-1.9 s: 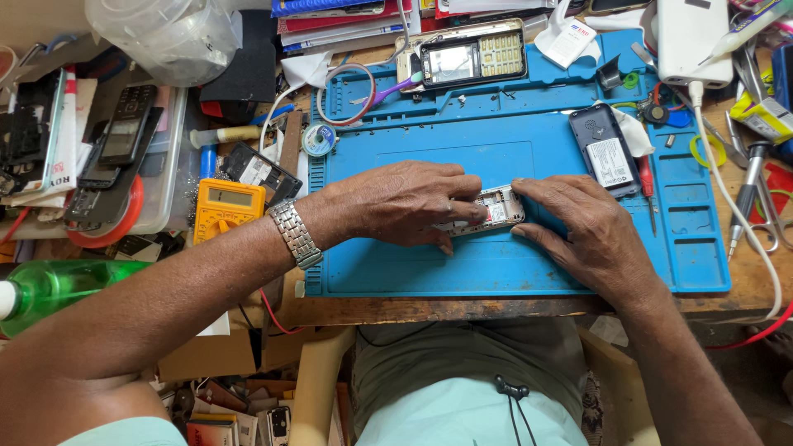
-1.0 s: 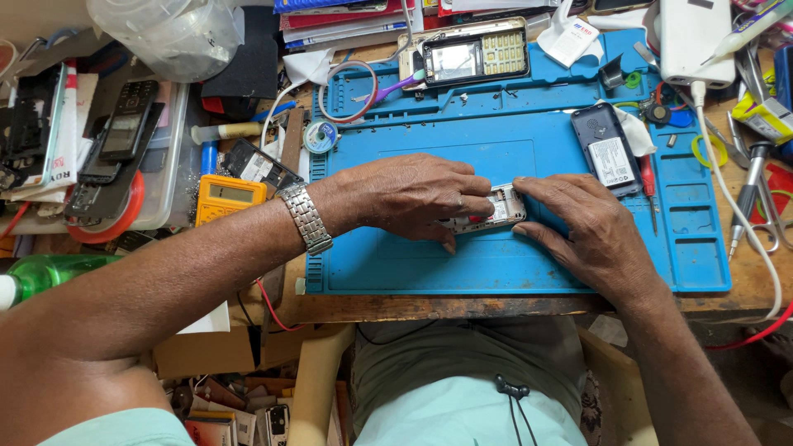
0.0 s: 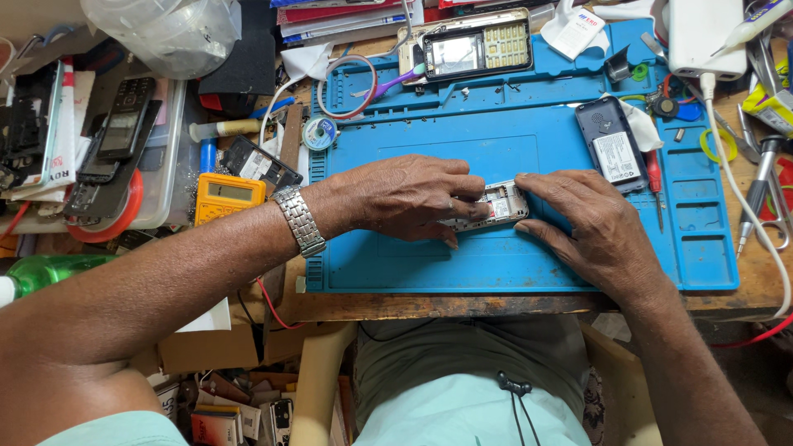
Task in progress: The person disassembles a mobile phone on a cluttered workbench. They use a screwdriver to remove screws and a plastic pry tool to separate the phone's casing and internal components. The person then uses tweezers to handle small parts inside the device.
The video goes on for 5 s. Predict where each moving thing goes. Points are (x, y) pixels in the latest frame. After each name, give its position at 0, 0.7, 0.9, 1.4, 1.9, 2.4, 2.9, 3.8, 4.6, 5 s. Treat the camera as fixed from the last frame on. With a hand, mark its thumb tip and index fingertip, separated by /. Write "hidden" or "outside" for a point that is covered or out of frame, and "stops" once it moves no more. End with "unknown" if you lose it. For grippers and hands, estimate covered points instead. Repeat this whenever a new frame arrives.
opened white mobile phone: (483, 208) (491, 206) (478, 210) (467, 213) (461, 215) stops
red SIM card: (486, 213) (486, 212) (478, 214) stops
small metal SIM ejector pin: hidden hidden (569, 203) (539, 205) (510, 207) (483, 209) (485, 209) (487, 209) hidden hidden
left hand: (451, 248)/(489, 215) (459, 243)/(490, 207) (454, 251)/(475, 193) (445, 267)/(449, 208) (450, 266)/(453, 223) stops
right hand: (521, 230)/(522, 178) (530, 228)/(533, 176) (598, 189)/(596, 166) (563, 200)/(545, 175) (500, 212)/(493, 194) (491, 215)/(487, 201) (491, 216)/(488, 203) (489, 211)/(486, 201) (486, 213)/(480, 205) (489, 206)/(486, 202)

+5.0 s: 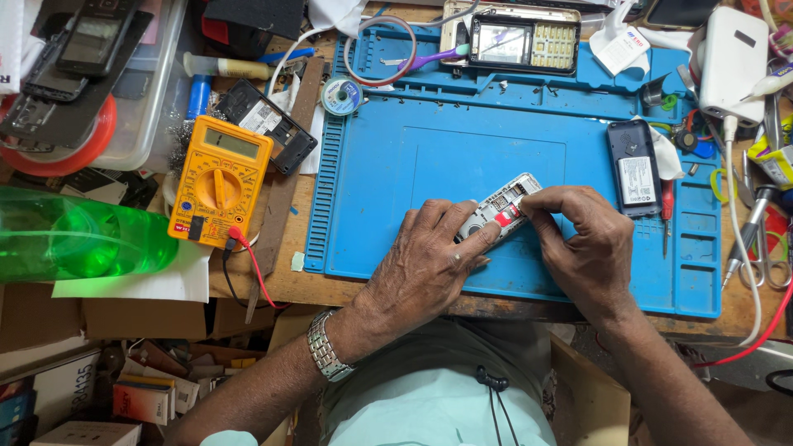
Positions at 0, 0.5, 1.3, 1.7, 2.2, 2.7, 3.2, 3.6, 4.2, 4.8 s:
opened white mobile phone: (501, 212) (504, 216) (513, 221) (527, 219) (558, 200) (499, 202) (522, 209) (497, 214) (480, 217) (491, 214)
red SIM card: (507, 216) (510, 216) (500, 228) (513, 220) (639, 188) (626, 140) stops
black and silver precision screwdriver: (748, 232) (748, 232) (748, 232) (748, 232) (748, 232) (753, 227) (758, 222) (679, 216) (513, 203) (664, 203)
left hand: (482, 265)/(496, 224) (480, 264)/(508, 216) (482, 266)/(486, 208) (480, 246)/(505, 196) (500, 225)/(508, 164) (454, 223)/(460, 179) (441, 227)/(474, 177) (448, 236)/(456, 174) (444, 240)/(439, 172) (448, 239)/(443, 175)
right hand: (530, 208)/(531, 204) (539, 207)/(543, 203) (571, 236)/(569, 221) (591, 232)/(594, 185) (672, 189)/(664, 162) (667, 174)/(669, 151) (744, 236)/(772, 214) (651, 184)/(692, 142) (501, 212)/(549, 175) (624, 209)/(733, 198)

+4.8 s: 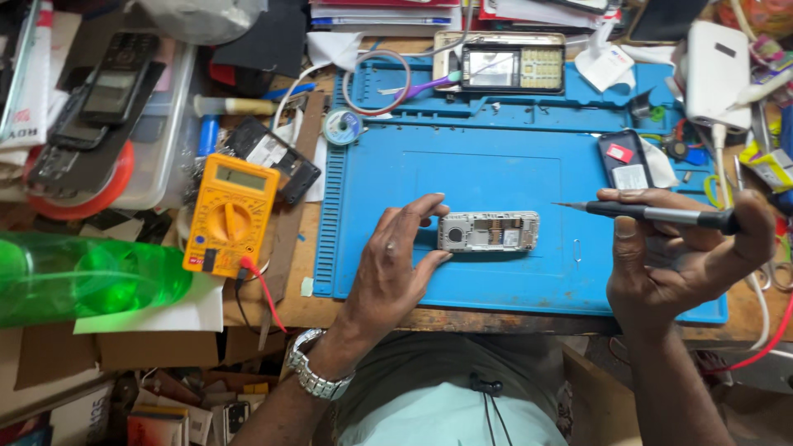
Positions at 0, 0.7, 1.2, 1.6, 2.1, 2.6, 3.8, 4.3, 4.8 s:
black and silver precision screwdriver: (657, 214) (533, 205) (526, 207) (521, 195) (510, 182) (505, 183) (516, 184) (517, 192) (523, 193)
left hand: (449, 258)/(440, 196) (446, 253)/(453, 216) (446, 255)/(453, 214) (447, 251)/(454, 211) (431, 248)/(455, 206) (467, 204)/(486, 150) (509, 206)/(512, 151) (477, 220)/(481, 214) (482, 223)/(484, 213)
right hand: (619, 222)/(722, 208) (520, 216)/(550, 181) (512, 222)/(540, 186) (500, 209)/(538, 169) (502, 192)/(510, 144) (492, 208)/(505, 150) (513, 194)/(522, 151) (518, 198)/(526, 159) (516, 209)/(532, 162)

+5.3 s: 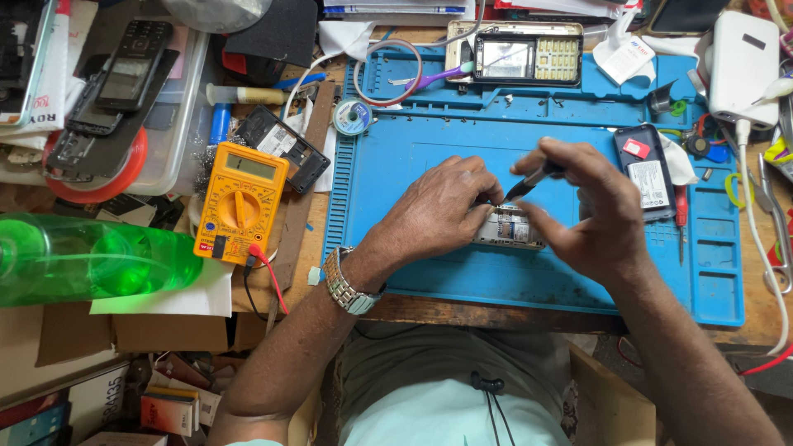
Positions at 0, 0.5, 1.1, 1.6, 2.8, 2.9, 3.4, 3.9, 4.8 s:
black and silver precision screwdriver: (528, 183) (557, 164) (570, 174) (537, 186) (539, 232) (541, 237) (519, 237) (512, 229) (506, 231)
left hand: (481, 212)/(488, 206) (501, 210)/(493, 203) (482, 257)/(486, 203) (477, 255)/(482, 206) (470, 251)/(485, 202) (470, 250)/(486, 204) (472, 249)/(488, 207) (506, 250)/(516, 222) (516, 251)/(505, 223)
right hand: (520, 205)/(541, 141) (543, 181)/(596, 118) (551, 188)/(608, 120) (527, 201)/(548, 150) (531, 236)/(570, 204) (531, 241)/(570, 209) (507, 242)/(536, 215) (521, 234)/(526, 208) (515, 234)/(513, 198)

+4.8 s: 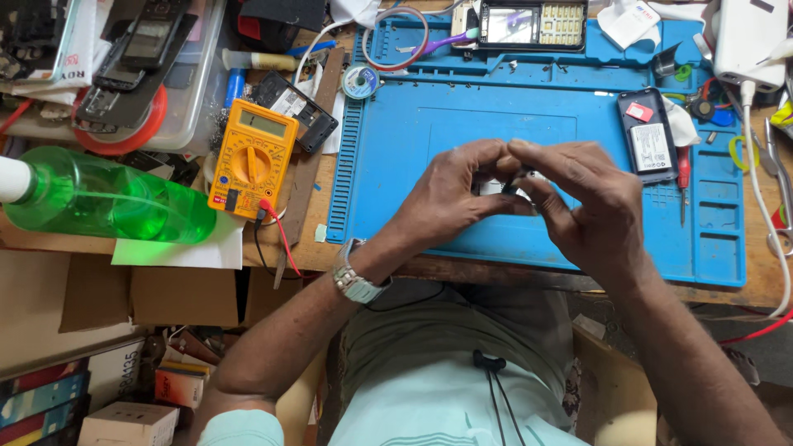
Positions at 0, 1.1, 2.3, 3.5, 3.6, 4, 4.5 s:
opened white mobile phone: (498, 188) (513, 186) (525, 176) (507, 183) stops
black and silver precision screwdriver: (515, 180) (532, 176) (539, 171) (626, 110) (621, 112) (616, 122) (607, 132)
left hand: (525, 205)/(515, 179) (524, 201)/(547, 140) (527, 199)/(537, 134) (484, 126)/(500, 125) (489, 128)/(504, 118) (501, 206)/(511, 160) (502, 204)/(511, 162)
right hand: (525, 185)/(523, 143) (530, 188)/(535, 148) (529, 201)/(558, 137) (596, 129)/(716, 64) (592, 133)/(709, 68) (594, 133)/(665, 73) (580, 147)/(632, 93)

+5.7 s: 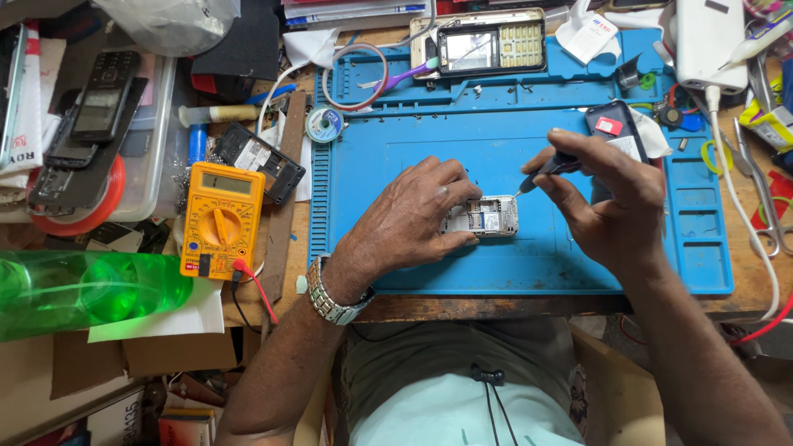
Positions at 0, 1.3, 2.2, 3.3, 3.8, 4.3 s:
right hand: (537, 177)/(552, 131) (527, 189)/(555, 122) (542, 185)/(569, 132) (532, 191)/(556, 134) (535, 192)/(562, 136) (533, 195)/(564, 131)

